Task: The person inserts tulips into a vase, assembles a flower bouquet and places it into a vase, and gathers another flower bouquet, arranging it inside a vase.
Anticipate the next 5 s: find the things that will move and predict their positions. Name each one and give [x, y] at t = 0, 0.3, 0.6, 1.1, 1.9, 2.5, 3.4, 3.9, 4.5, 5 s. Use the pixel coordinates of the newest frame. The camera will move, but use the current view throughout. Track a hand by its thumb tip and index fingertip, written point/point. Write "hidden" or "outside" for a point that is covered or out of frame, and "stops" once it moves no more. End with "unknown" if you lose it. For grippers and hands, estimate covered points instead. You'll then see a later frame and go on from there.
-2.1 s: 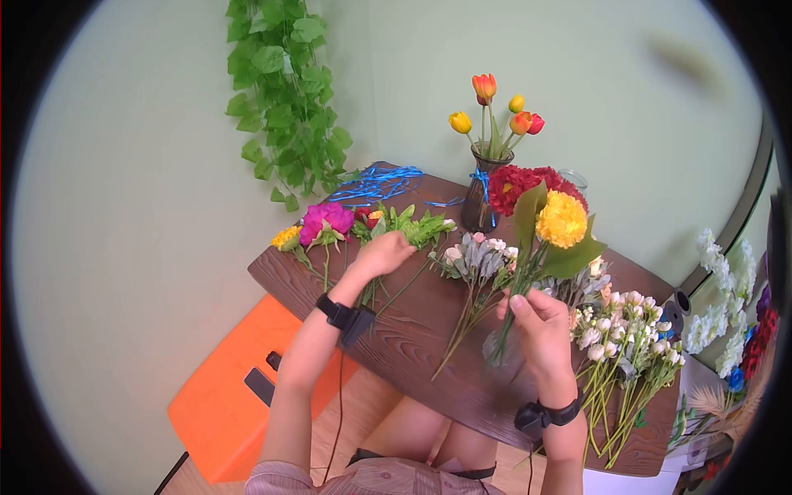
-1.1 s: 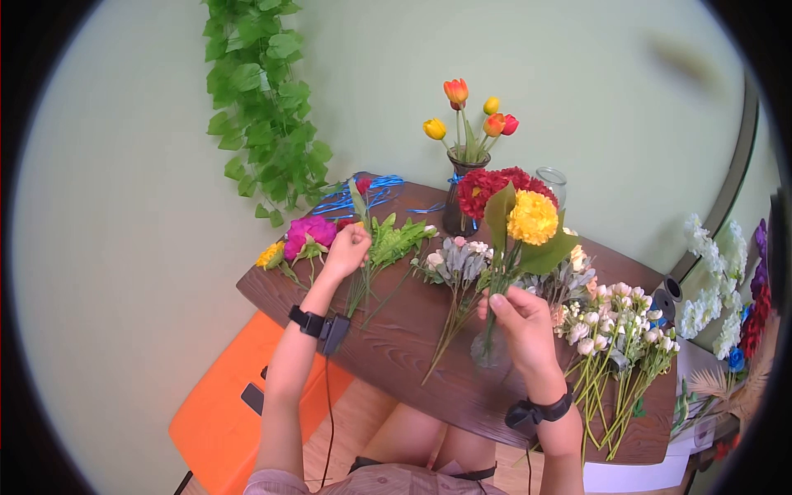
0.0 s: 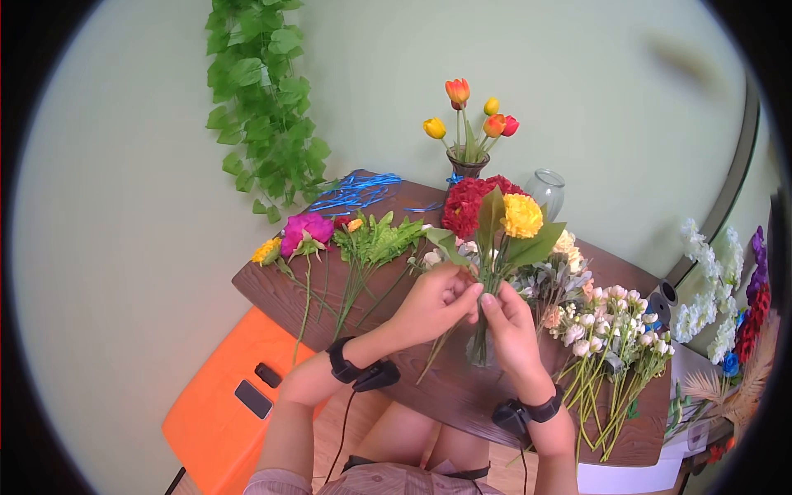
red and yellow flower bouquet: [495, 229] [489, 225] [515, 223] [520, 224] [538, 223] [566, 230] [550, 231] [535, 228] stops
red flower stem: [462, 215] [449, 213] [478, 201] [489, 196] [515, 189] hidden hidden hidden hidden hidden
red flower stem: [343, 223] [343, 223] [343, 223] [343, 222] [382, 139] [525, 205] [519, 199] [492, 204] [511, 199] [509, 203]
left hand: [477, 291]/[480, 280] [477, 286]/[479, 276] [420, 254]/[417, 250] [359, 272]/[344, 267] [367, 232]/[371, 239] [472, 316]/[476, 325] [488, 321]/[490, 327] [490, 320]/[493, 319] [378, 258]/[370, 252] [350, 268]/[343, 266]
right hand: [485, 295]/[474, 288] [486, 298]/[474, 291] [499, 293]/[489, 292] [502, 291]/[493, 290] [513, 286]/[502, 279] [527, 285]/[518, 285] [525, 287]/[500, 282] [507, 292]/[501, 282] [515, 283]/[506, 280] [506, 289]/[501, 286]

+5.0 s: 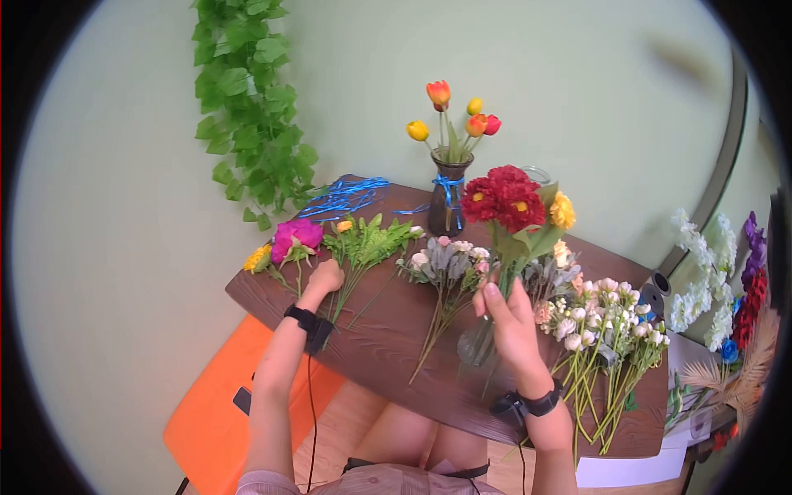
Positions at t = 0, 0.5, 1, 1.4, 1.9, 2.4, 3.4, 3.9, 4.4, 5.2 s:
red and yellow flower bouquet: [517, 223] [517, 224] [501, 228] [489, 230] [527, 224] [528, 227] [530, 223] [539, 227] [506, 235] [420, 267]
yellow flower stem: [344, 226] [368, 149] [544, 230] [526, 206] [572, 222] [573, 225] [573, 225] [581, 224] [540, 237] [446, 270]
red flower stem: hidden hidden hidden hidden hidden hidden hidden [486, 181] [460, 208] [368, 274]
left hand: [340, 272]/[334, 271] [380, 249]/[382, 251] [473, 345]/[472, 340] [476, 331]/[474, 328] [446, 317]/[451, 308] [323, 277]/[313, 264] [344, 258]/[337, 260] [456, 308]/[449, 300] [469, 322]/[463, 313] [443, 317]/[456, 320]
right hand: [489, 285]/[484, 283] [490, 284]/[482, 279] [493, 295]/[476, 275] [488, 291]/[468, 276] [509, 283]/[487, 275] [509, 284]/[487, 276] [509, 283]/[487, 272] [508, 284]/[491, 272] [485, 293]/[476, 288] [420, 330]/[410, 338]

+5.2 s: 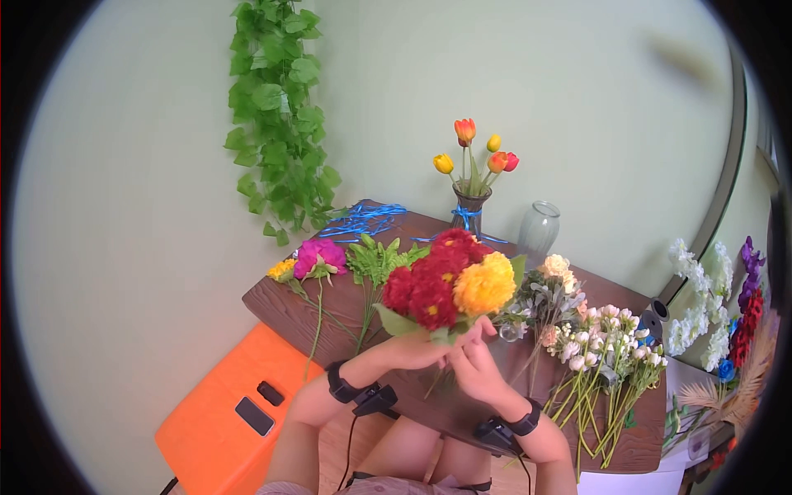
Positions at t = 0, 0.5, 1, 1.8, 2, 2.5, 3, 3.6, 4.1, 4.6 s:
red and yellow flower bouquet: [450, 287] [397, 264] [402, 270] [404, 257] [424, 245] [481, 230] [478, 232] [454, 222] [444, 220] [428, 242]
yellow flower stem: [479, 288] [417, 253] [422, 270] [418, 240] [450, 226] [508, 209] [507, 208] [485, 199] [467, 198] [435, 242]
red flower stem: [403, 291] [348, 269] [348, 282] [342, 273] [374, 252] [446, 216] [443, 215] [409, 211] [381, 210] hidden
green fern bunch: [376, 261] [376, 261] [376, 261] [376, 261] [376, 261] [376, 261] [389, 252] [386, 198] [402, 229] [395, 253]
left hand: [470, 331]/[479, 336] [420, 303]/[440, 307] [412, 296]/[437, 321] [397, 280]/[431, 288] [429, 274]/[447, 277] [382, 288]/[366, 286] [385, 293]/[379, 298] [414, 277]/[417, 263] [432, 300]/[445, 274] [429, 300]/[444, 288]
right hand: [448, 343]/[438, 351] [423, 342]/[409, 328] [421, 345]/[406, 332] [423, 326]/[419, 309] [436, 319]/[430, 314] [474, 300]/[469, 311] [472, 299]/[467, 312] [452, 299]/[442, 303] [444, 298]/[443, 292] [434, 307]/[436, 293]

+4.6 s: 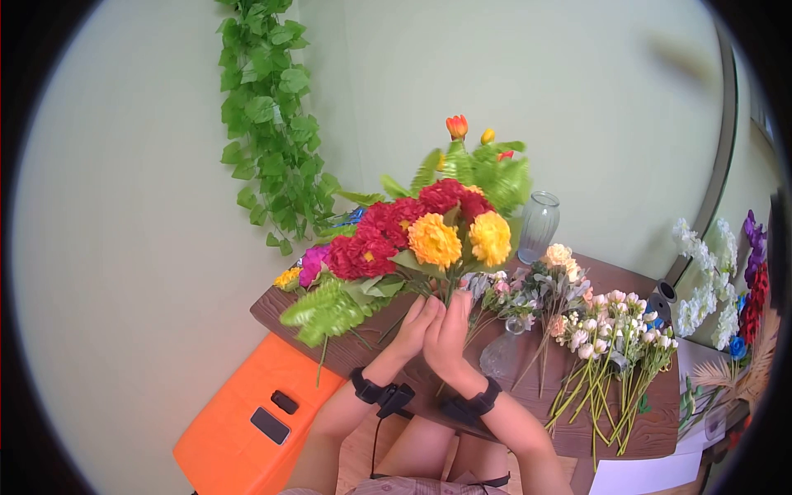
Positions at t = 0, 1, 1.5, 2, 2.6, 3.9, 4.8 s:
red and yellow flower bouquet: [427, 241] [436, 233] [432, 225] [430, 218] [433, 220] [464, 202] [487, 196]
yellow flower stem: [434, 240] [471, 225] [456, 206] [462, 191] [490, 203] [511, 188] [529, 191]
green fern bunch: [396, 254] [431, 238] [438, 230] [433, 224] [445, 221] [375, 223] [438, 200]
large magenta peony: [314, 264] [314, 264] [314, 264] [314, 264] [314, 264] [314, 264] [325, 212]
left hand: [432, 298]/[447, 285] [439, 299]/[450, 288] [440, 291]/[454, 279] [433, 288]/[446, 277] [433, 291]/[447, 283] [359, 280]/[351, 282] [351, 256]/[354, 253]
right hand: [437, 305]/[438, 291] [453, 301]/[472, 269] [448, 295]/[464, 263] [441, 291]/[454, 259] [442, 291]/[445, 267] [450, 296]/[444, 287] [463, 288]/[460, 278]

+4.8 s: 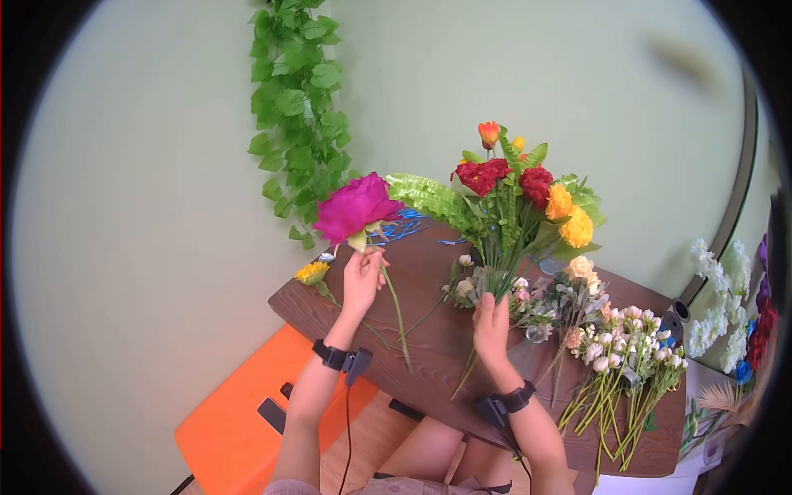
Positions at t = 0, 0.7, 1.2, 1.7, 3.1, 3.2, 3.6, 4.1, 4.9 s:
red and yellow flower bouquet: [517, 204] [516, 226] [514, 233] [504, 245] [536, 228] [532, 227] [522, 223] [484, 225] [460, 223]
yellow flower stem: [558, 202] [546, 231] [544, 246] [529, 271] [561, 242] [557, 238] [544, 229] [494, 227] [466, 220]
green fern bunch: [495, 204] [531, 189] [542, 193] [550, 206] [578, 200] [577, 198] [572, 195] [544, 188] [514, 180]
large magenta peony: [356, 209] [427, 275] [445, 264] [446, 275] [475, 242] [473, 238] [470, 232] [428, 236] [402, 231]
yellow sunflower: [312, 272] [312, 272] [312, 272] [312, 272] [329, 266] [326, 266] [318, 209] [429, 343] [413, 311]
left hand: [378, 254]/[382, 252] [437, 293]/[441, 280] [452, 290]/[455, 273] [462, 293]/[463, 273] [331, 294]/[330, 301] [331, 291]/[334, 297] [343, 258]/[352, 260] [463, 327]/[482, 335] [440, 332]/[453, 317]
right hand: [489, 294]/[486, 283] [485, 299]/[487, 283] [482, 307]/[486, 288] [481, 318]/[480, 294] [502, 296]/[506, 283] [502, 294]/[504, 286] [500, 292]/[504, 283] [484, 296]/[486, 292] [469, 312]/[472, 289]

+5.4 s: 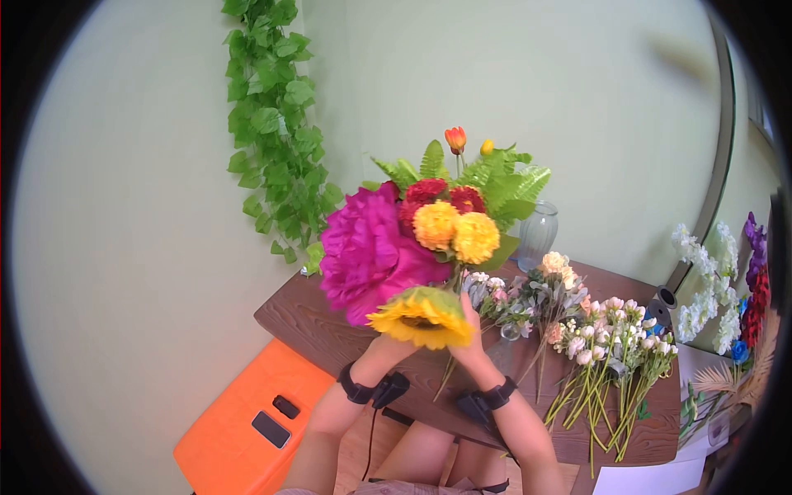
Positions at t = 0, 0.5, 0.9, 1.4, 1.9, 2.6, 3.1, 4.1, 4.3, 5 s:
red and yellow flower bouquet: [431, 231] [445, 247] [458, 273] [453, 268] [385, 254] [381, 273] hidden [423, 299] [420, 297] [419, 283]
yellow flower stem: [436, 226] [480, 242] [501, 288] [495, 280] [411, 249] [403, 266] hidden [463, 305] [462, 302] [463, 288]
green fern bunch: [489, 182] [502, 188] [510, 210] [511, 201] [440, 171] [395, 175] hidden hidden [450, 212] [448, 198]
large magenta peony: [375, 254] [394, 273] [407, 315] [400, 311] [351, 308] [374, 340] hidden [428, 379] [423, 381] [434, 355]
yellow sunflower: [421, 319] [480, 327] [502, 362] [497, 355] [469, 309] [462, 288] hidden hidden [483, 301] [490, 299]
right hand: [441, 309]/[443, 287] [432, 333]/[441, 308] [448, 362]/[459, 340] [447, 358]/[457, 337] [422, 323]/[431, 301] [429, 333]/[414, 298] [451, 422]/[437, 384] [442, 367]/[434, 346] [445, 389]/[440, 377] [520, 318]/[485, 322]

